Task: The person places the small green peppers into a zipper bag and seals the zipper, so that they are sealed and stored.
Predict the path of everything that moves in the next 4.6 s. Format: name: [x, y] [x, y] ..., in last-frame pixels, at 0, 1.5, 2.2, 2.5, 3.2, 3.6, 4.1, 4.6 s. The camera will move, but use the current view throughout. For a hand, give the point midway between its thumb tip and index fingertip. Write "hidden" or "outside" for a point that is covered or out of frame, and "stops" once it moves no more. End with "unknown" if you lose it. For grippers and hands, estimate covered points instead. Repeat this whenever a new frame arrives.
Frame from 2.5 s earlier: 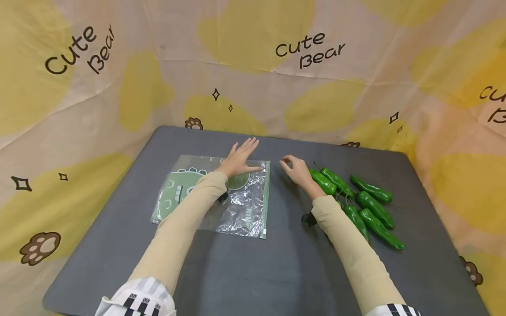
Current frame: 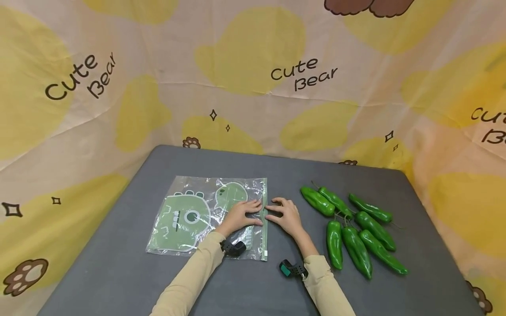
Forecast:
clear zipper bag with green dinosaur print: [209, 217] [209, 215] [208, 215] [208, 215] [209, 215] [215, 211] [221, 209] [220, 210]
left hand: [259, 215] [250, 205] [234, 204] [234, 203] [227, 198] [224, 199] [228, 202] [228, 203]
right hand: [263, 212] [262, 211] [265, 211] [265, 211] [265, 214] [269, 211] [276, 201] [278, 198]

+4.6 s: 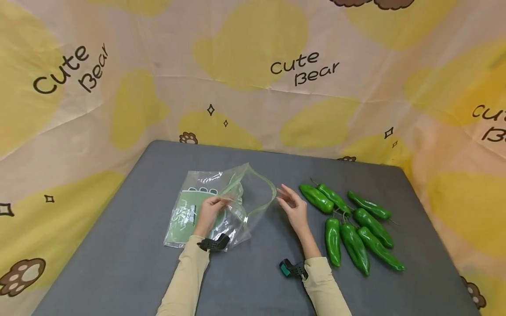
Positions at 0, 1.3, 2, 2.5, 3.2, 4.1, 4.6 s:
green pepper: [333, 241] [333, 241] [332, 241] [329, 241] [336, 232] [335, 228] [337, 226]
right hand: [277, 195] [334, 217] [332, 225] [330, 227] [340, 216] [344, 215] [345, 211]

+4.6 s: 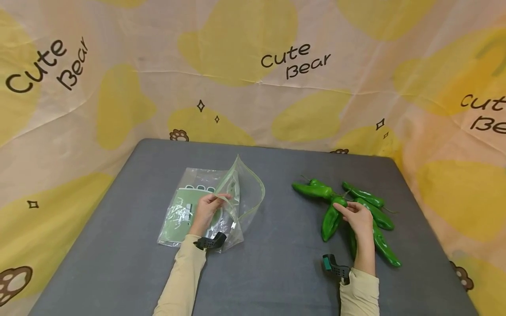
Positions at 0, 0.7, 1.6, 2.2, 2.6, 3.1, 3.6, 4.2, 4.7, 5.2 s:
green pepper: [332, 219] [331, 214] [329, 201] [329, 194] [323, 193] [318, 193] [312, 195] [299, 197] [293, 197] [282, 195]
right hand: [339, 204] [338, 202] [339, 200] [338, 198] [335, 196] [331, 196] [325, 197] [311, 197] [307, 197] [297, 194]

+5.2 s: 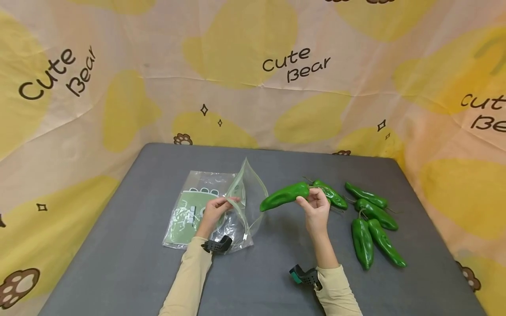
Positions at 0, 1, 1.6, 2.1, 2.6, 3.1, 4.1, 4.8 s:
green pepper: [285, 196] [269, 199] [264, 201] [260, 204] stops
right hand: [299, 195] [280, 196] [274, 198] [269, 202] [269, 203] stops

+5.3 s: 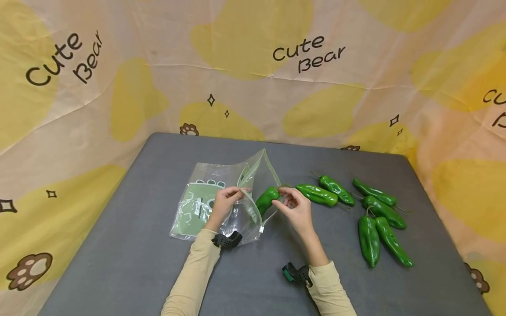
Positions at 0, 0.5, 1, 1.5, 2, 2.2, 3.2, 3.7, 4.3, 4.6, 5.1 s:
green pepper: [265, 201] [264, 201] [251, 206] stops
right hand: [273, 197] [272, 197] [269, 198] [276, 197] [288, 191] [292, 189] [302, 188] [310, 186] [323, 188] [325, 192] [328, 195]

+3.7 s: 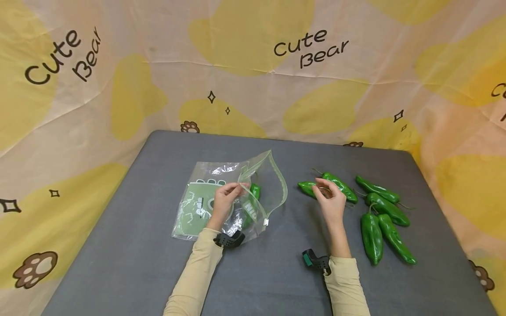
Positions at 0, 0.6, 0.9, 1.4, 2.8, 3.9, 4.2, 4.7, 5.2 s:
green pepper: [315, 190] [315, 190] [315, 190] [320, 191] [323, 197] [327, 191] [330, 191] [333, 190] [337, 185]
right hand: [312, 183] [326, 186] [327, 189] [330, 192] [331, 200] [323, 196] stops

